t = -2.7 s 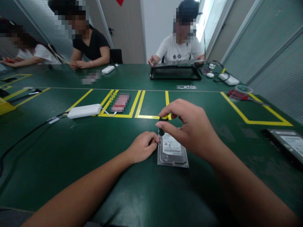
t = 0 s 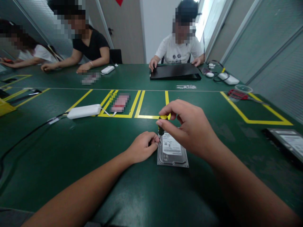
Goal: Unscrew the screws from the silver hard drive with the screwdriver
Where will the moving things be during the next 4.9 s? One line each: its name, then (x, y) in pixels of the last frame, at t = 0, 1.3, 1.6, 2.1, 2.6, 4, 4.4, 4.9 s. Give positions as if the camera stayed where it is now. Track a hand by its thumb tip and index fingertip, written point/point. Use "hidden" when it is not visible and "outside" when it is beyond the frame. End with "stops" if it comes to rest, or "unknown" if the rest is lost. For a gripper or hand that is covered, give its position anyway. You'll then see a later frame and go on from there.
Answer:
black and yellow screwdriver: (161, 126) (162, 124) (164, 125) (164, 125) (201, 126) (172, 126) (163, 127) (160, 127)
right hand: (159, 121)/(162, 118) (160, 130)/(159, 123) (159, 131)/(159, 125) (162, 132)/(158, 126) (192, 133)/(189, 124) (165, 128)/(167, 125) (163, 125)/(153, 114) (164, 121)/(151, 116)

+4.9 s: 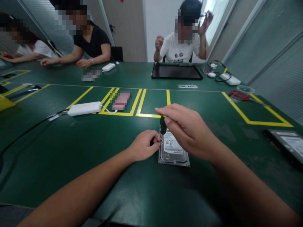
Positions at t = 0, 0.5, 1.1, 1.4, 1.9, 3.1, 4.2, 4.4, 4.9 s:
black and yellow screwdriver: (163, 125) (163, 125) (163, 126) (163, 125) (165, 125) (184, 113) (204, 134) stops
left hand: (159, 143)/(157, 143) (159, 143)/(158, 143) (159, 144)/(158, 143) (158, 144)/(158, 144) (158, 143)/(158, 143) (158, 145)/(159, 140) (172, 164)/(177, 154) (177, 168)/(184, 158) (182, 173)/(189, 162)
right hand: (168, 119)/(154, 114) (164, 122)/(159, 116) (164, 123)/(159, 115) (165, 122)/(159, 115) (165, 121)/(159, 114) (177, 118)/(180, 114) (212, 141)/(198, 133) stops

